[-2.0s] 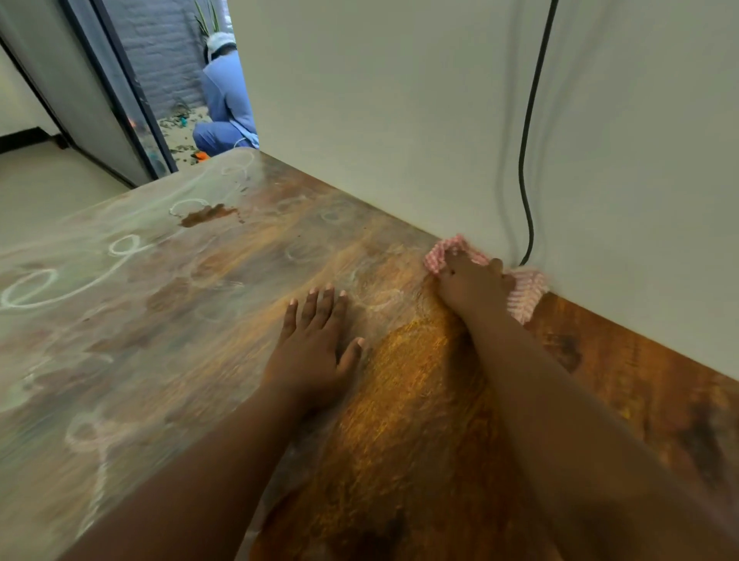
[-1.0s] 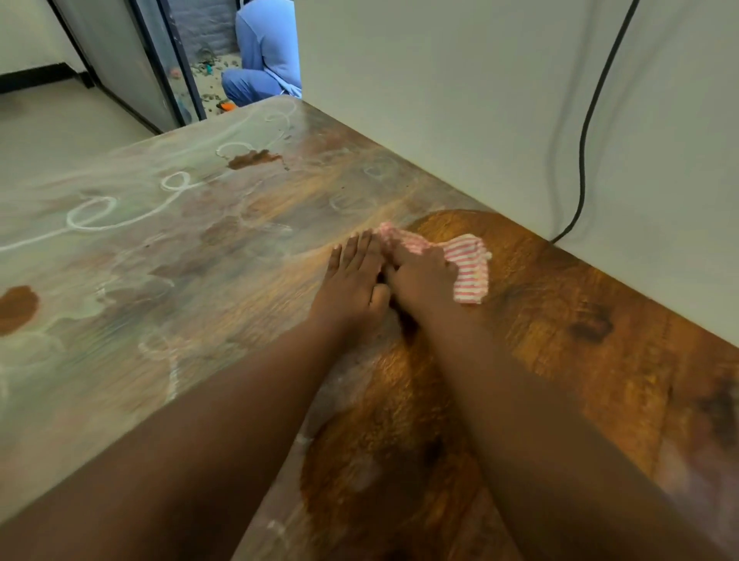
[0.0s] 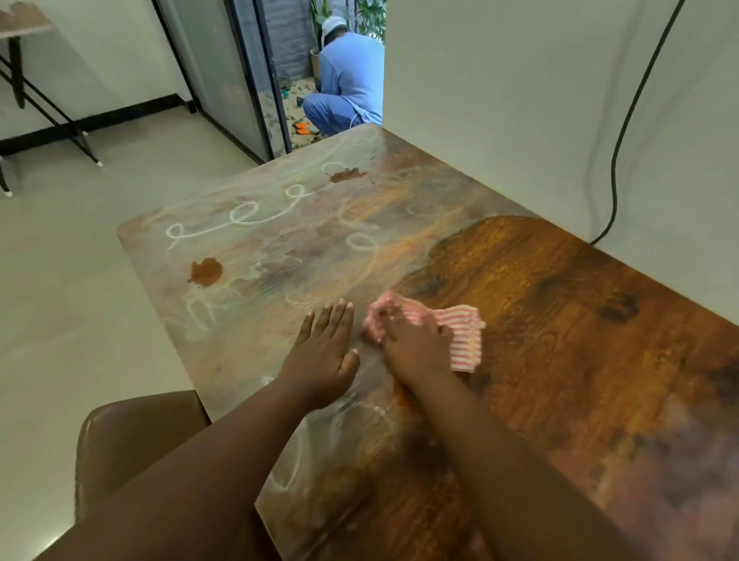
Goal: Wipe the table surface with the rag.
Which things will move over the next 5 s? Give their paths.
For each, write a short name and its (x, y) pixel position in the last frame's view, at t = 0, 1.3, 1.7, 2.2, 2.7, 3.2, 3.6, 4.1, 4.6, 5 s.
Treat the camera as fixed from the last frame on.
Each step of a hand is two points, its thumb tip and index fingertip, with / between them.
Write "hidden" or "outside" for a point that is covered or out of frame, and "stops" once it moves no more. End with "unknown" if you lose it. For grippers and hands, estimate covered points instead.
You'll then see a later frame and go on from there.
red and white checkered rag: (427, 326) (334, 544) (315, 541) (288, 487) (282, 457) (268, 415) (327, 551) (320, 474) (265, 426) (254, 423)
left hand: (356, 347)/(349, 300) (270, 371)/(306, 326) (282, 380)/(315, 335) (269, 375)/(310, 330) (240, 371)/(279, 320) (236, 346)/(286, 313) (257, 345)/(314, 321) (261, 344)/(309, 314) (238, 315)/(271, 276) (224, 329)/(258, 287)
right hand: (387, 337)/(383, 314) outside/(290, 520) (253, 552)/(263, 535) (234, 495)/(243, 476) (242, 456)/(238, 437) (217, 423)/(231, 401) (320, 499)/(321, 469) (315, 442)/(299, 423) (223, 425)/(226, 411) (231, 410)/(228, 390)

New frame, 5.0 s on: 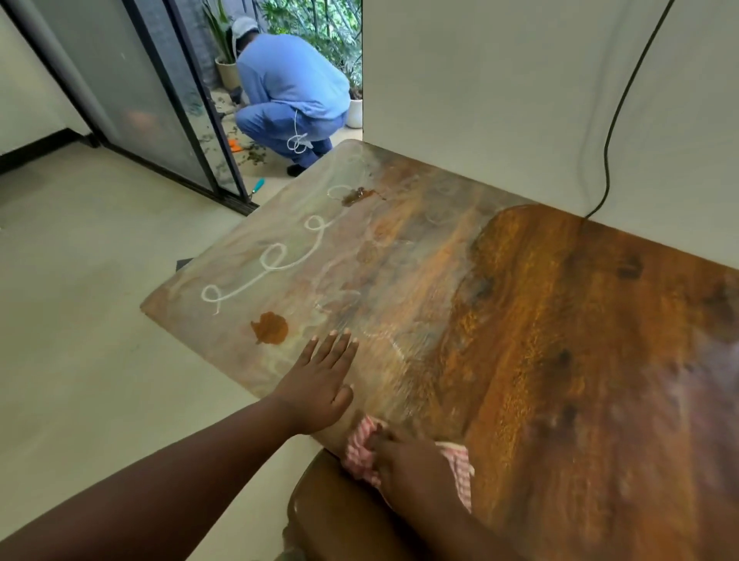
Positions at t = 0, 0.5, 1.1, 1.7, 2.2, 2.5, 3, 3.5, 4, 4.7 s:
red and white checkered rag: (404, 460) (386, 456) (381, 453) (379, 437) (364, 422) (412, 427) (400, 401) (419, 370) (446, 305) (483, 287)
left hand: (353, 382)/(355, 332) (348, 400)/(354, 347) (320, 373)/(337, 322) (312, 312)/(345, 284) (299, 309)/(346, 284) (303, 298)/(346, 275) (370, 305)/(393, 276) (415, 257)/(425, 231) (430, 250)/(435, 224) (429, 242)/(436, 219)
right hand: (377, 456)/(362, 438) (354, 463)/(347, 458) (342, 483)/(339, 464) (367, 423)/(357, 408) (345, 400)/(354, 394) (424, 395)/(428, 401) (368, 395)/(371, 389) (403, 355)/(404, 347) (430, 292)/(429, 289) (479, 273)/(478, 270)

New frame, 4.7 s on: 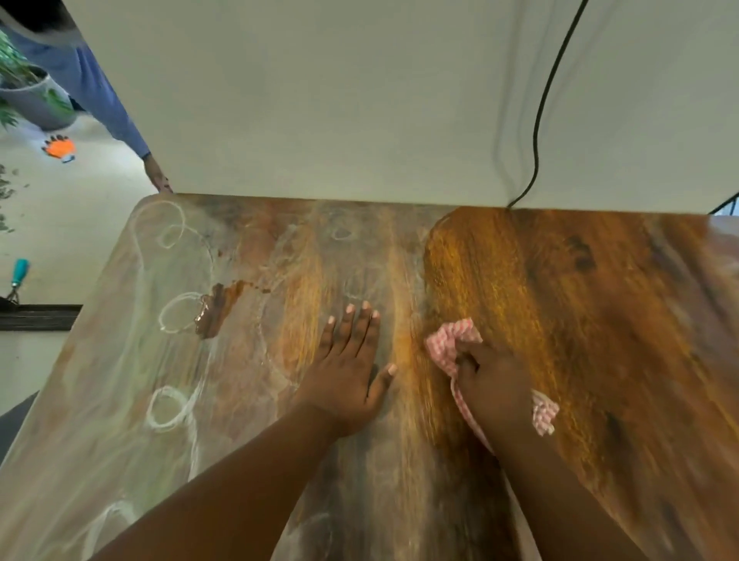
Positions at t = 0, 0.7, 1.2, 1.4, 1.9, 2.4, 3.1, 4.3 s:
red and white checkered rag: (483, 379) (464, 260) (479, 232) (463, 229) (409, 222) (383, 230) (397, 244) (408, 457)
left hand: (393, 363)/(375, 309) (385, 280)/(357, 235) (385, 276)/(358, 233) (386, 275)/(358, 232) (386, 276)/(360, 232) (385, 274)/(355, 230) (392, 282)/(348, 228) (358, 392)/(322, 321)
right hand: (468, 362)/(457, 350) (450, 242)/(445, 240) (458, 224)/(453, 222) (431, 221)/(429, 216) (389, 238)/(375, 231) (362, 256)/(350, 256) (366, 240)/(357, 232) (374, 496)/(347, 464)

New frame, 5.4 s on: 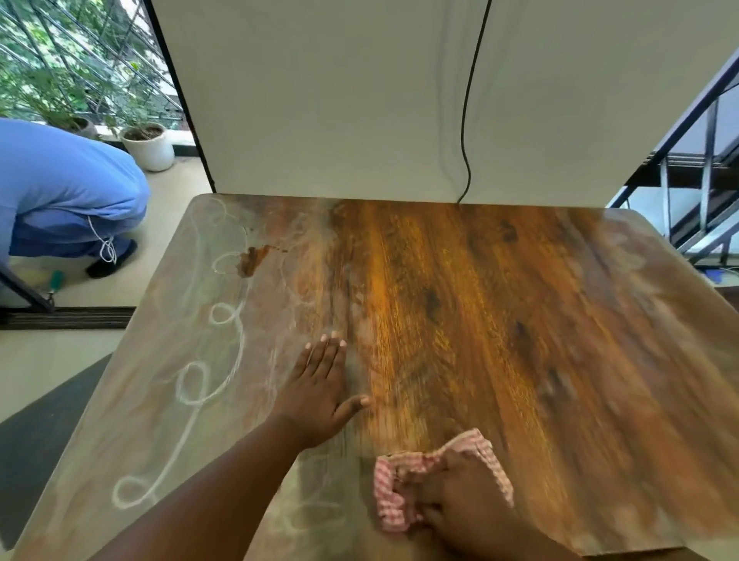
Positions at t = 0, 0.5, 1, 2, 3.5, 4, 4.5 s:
red and white checkered rag: (441, 477) (413, 555) (457, 551) (372, 528) (362, 495) (332, 447) (365, 369)
left hand: (369, 395)/(341, 338) (332, 449)/(305, 372) (361, 459)/(331, 384) (186, 535)/(133, 479) (216, 468)/(209, 405) (261, 425)/(255, 371) (296, 356)/(279, 320)
right hand: (418, 529)/(401, 508) (396, 557)/(381, 539) (435, 554)/(420, 537) outside (342, 510)/(325, 508) (314, 449)/(297, 443) (340, 373)/(334, 358)

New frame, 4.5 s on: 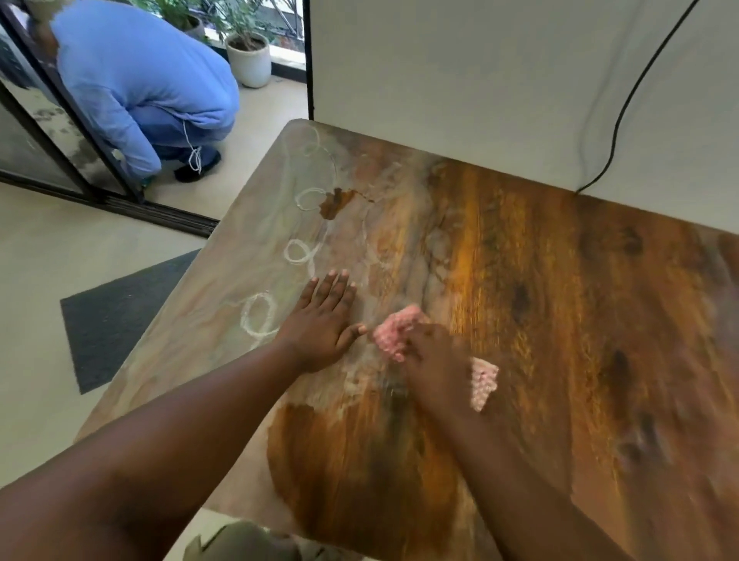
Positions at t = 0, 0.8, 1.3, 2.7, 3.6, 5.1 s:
red and white checkered rag: (432, 354) (438, 381) (420, 328) (462, 283) (418, 176) (427, 222)
left hand: (366, 321)/(354, 276) (380, 247)/(371, 213) (416, 191)/(404, 166) (404, 184)/(396, 159) (402, 176)/(392, 150) (362, 154)/(337, 113)
right hand: (405, 350)/(400, 332) (409, 393)/(404, 364) (391, 338)/(384, 317) (442, 282)/(437, 270) (399, 168)/(396, 159) (405, 221)/(396, 216)

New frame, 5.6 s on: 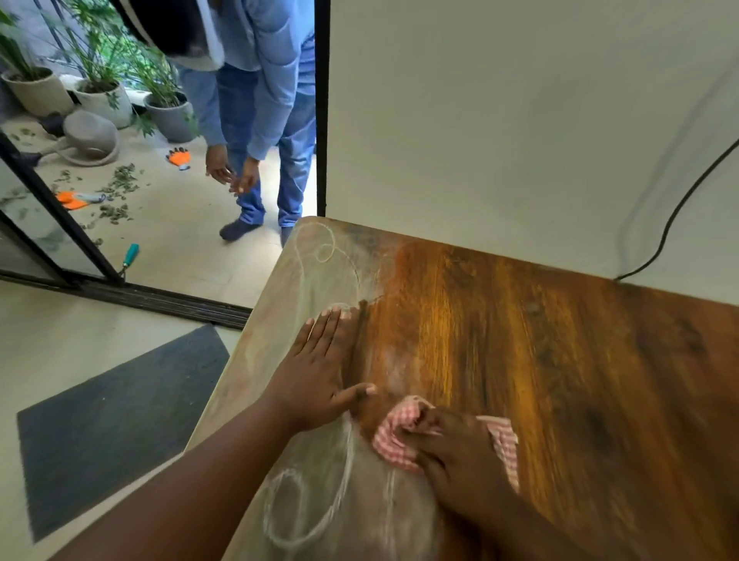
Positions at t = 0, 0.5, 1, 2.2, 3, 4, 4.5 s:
red and white checkered rag: (443, 440) (420, 515) outside outside outside outside outside
left hand: (375, 384)/(346, 312) (367, 404)/(335, 332) (375, 442)/(342, 363) outside outside outside outside
right hand: (417, 456)/(394, 429) (392, 550)/(360, 512) outside outside outside outside outside

